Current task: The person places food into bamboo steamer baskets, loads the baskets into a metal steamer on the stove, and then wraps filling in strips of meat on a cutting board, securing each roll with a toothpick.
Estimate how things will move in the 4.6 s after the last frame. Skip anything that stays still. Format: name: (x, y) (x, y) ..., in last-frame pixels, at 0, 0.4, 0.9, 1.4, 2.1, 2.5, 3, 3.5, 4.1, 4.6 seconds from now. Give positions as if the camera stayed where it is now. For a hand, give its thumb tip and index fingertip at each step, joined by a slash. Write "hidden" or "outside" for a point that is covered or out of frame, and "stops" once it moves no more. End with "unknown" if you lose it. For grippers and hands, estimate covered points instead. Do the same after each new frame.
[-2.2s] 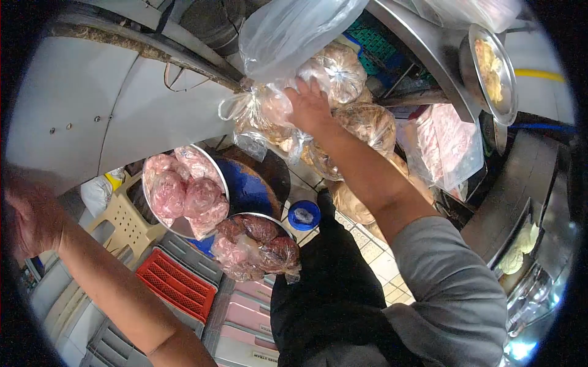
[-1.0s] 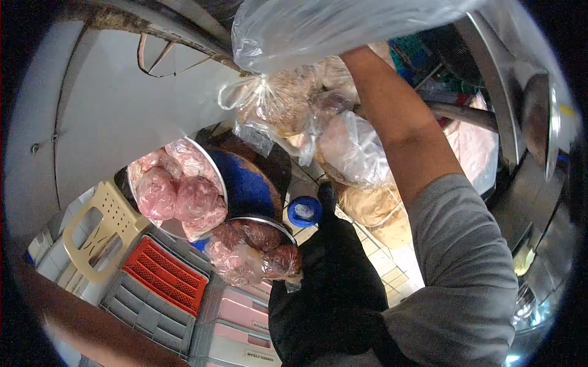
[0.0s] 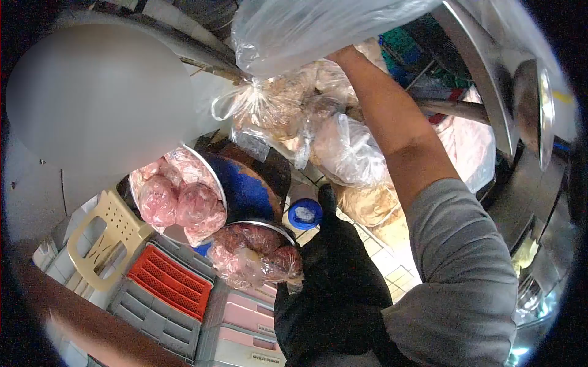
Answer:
small clear bag for marinated meat: hidden (395, 122) (417, 341) (408, 349) (436, 307) (437, 291) hidden hidden hidden (456, 327)
right hand: (308, 29)/(311, 25) (425, 153)/(418, 151) (425, 353)/(429, 350) (413, 364)/(415, 363) (398, 365)/(397, 364) outside (417, 364)/(416, 363) (409, 366)/outside outside outside

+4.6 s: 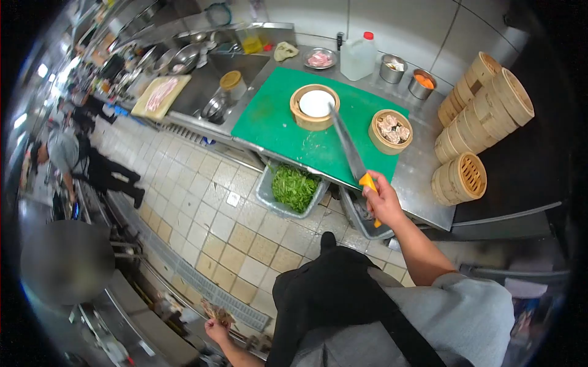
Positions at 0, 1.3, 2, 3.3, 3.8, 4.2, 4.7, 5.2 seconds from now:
small clear bag for marinated meat: (219, 314) (181, 213) (157, 175) (283, 99) stops
chef's knife with yellow handle: (355, 161) (311, 168) (311, 171) (219, 110) (219, 111) (221, 109) (226, 94) (214, 61)
left hand: (216, 318)/(215, 320) (174, 211)/(171, 208) (151, 171)/(149, 170) (241, 60)/(238, 58) (246, 58)/(244, 61) (253, 50)/(248, 58) (237, 58)/(243, 61) (220, 70)/(223, 71)
right hand: (366, 189)/(367, 174) (299, 186)/(316, 180) (297, 180)/(313, 179) (208, 126)/(221, 126) (204, 125)/(218, 126) (205, 123)/(220, 122) (213, 109)/(226, 104) (212, 76)/(216, 70)

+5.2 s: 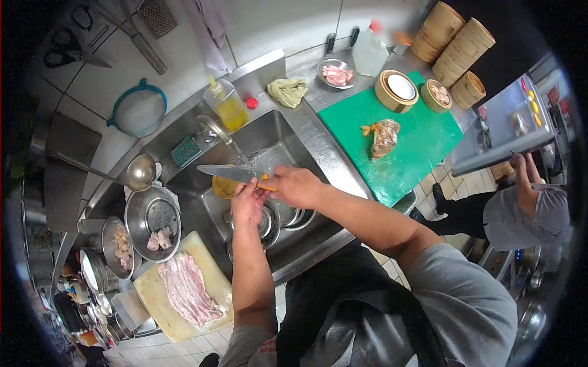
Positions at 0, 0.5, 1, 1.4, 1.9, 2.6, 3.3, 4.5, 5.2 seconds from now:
small clear bag for marinated meat: (384, 138) (384, 138) (384, 138) (384, 138) (384, 138) (389, 141) (404, 153) stops
chef's knife with yellow handle: (246, 174) (236, 170) (297, 163) (374, 183) (425, 187) (431, 188) (411, 181) (441, 217) (408, 139)
left hand: (253, 179)/(254, 178) (251, 171)/(249, 167) (241, 146)/(245, 147) (206, 132)/(215, 136) (215, 129)/(219, 148) (376, 132)/(375, 125) (389, 168)/(388, 163) (391, 204)/(387, 200) (400, 139)/(393, 125)
right hand: (275, 194)/(265, 183) (254, 160)/(258, 153) (334, 181)/(339, 170) (405, 203)/(405, 202) (438, 211)/(436, 215) (449, 210)/(444, 215) (442, 209)/(439, 195) (465, 241)/(465, 225) (420, 173)/(424, 149)

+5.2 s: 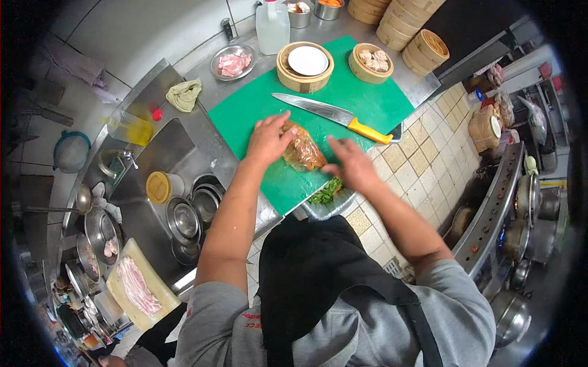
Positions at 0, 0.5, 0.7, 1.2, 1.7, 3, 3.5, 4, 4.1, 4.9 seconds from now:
small clear bag for marinated meat: (301, 149) (315, 93) (308, 57) (282, 82) (270, 84) (292, 64) (292, 61) (301, 54) (316, 63) hidden
brown marinated meat piece: hidden hidden hidden hidden hidden (273, 83) (278, 77) (282, 76) stops
left hand: (293, 130)/(285, 113) (303, 84)/(293, 79) (300, 65)/(286, 50) (279, 97)/(263, 87) (247, 91)/(244, 91) (263, 92)/(253, 78) (261, 85)/(256, 75) (275, 97)/(264, 77) stops
right hand: (330, 168)/(332, 137) (330, 106)/(323, 76) (330, 64)/(317, 44) (304, 76)/(286, 67) (289, 62)/(285, 61) (304, 58)/(297, 57) (300, 56)/(295, 56) (314, 53)/(308, 51) (331, 65)/(324, 62) (313, 90)/(312, 80)

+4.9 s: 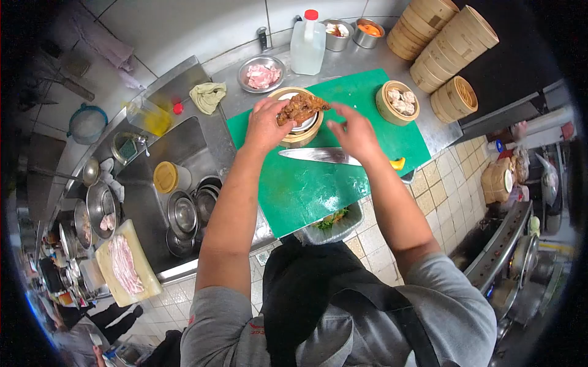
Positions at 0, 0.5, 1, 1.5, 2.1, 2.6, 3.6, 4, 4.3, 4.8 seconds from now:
brown marinated meat piece: (310, 102) (310, 78) (297, 102) (292, 105) stops
red garnish bits: hidden hidden hidden hidden hidden (337, 31) (303, 89) (323, 80) (317, 81) (299, 95)
left hand: (292, 124)/(287, 101) (292, 124)/(287, 102) (291, 126)/(287, 100) (248, 152)/(236, 138) (255, 149)/(246, 134) (259, 148)/(246, 133) (232, 189)/(214, 173) (201, 304)/(193, 299) (268, 352)/(260, 350) (264, 343)/(254, 339)
right hand: (333, 124)/(334, 114) (326, 75)/(324, 73) (312, 110)/(307, 104) (349, 63)/(347, 57) (337, 33)/(334, 34) (339, 24)/(341, 23) (307, 85)/(305, 81) (324, 81)/(322, 76) (323, 76)/(319, 74) (299, 91)/(299, 88)

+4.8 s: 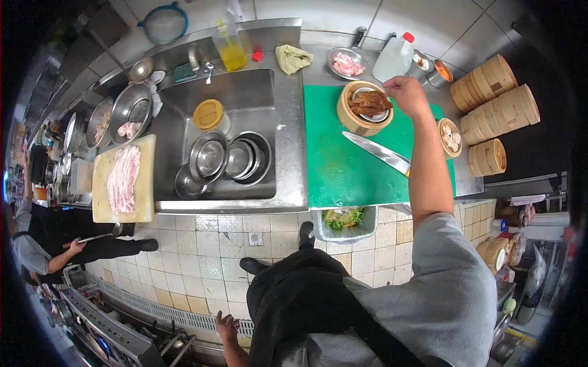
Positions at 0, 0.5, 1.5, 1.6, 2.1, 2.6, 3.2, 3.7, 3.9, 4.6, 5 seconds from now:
pale yellow garnish pinch: hidden hidden hidden hidden hidden hidden (24, 153) (158, 230) (254, 248) (376, 93) (375, 104)
left hand: (230, 319)/(220, 311) (213, 322)/(208, 318) (158, 294)/(162, 293) (149, 288)/(151, 287) (126, 281)/(129, 280) (130, 282)/(134, 282) (97, 248)/(97, 246) (113, 241)/(116, 239) (116, 232)/(121, 223) (179, 169)/(185, 157) (187, 191)/(190, 181)
right hand: (387, 88)/(386, 86) (261, 151)/(264, 148) unknown

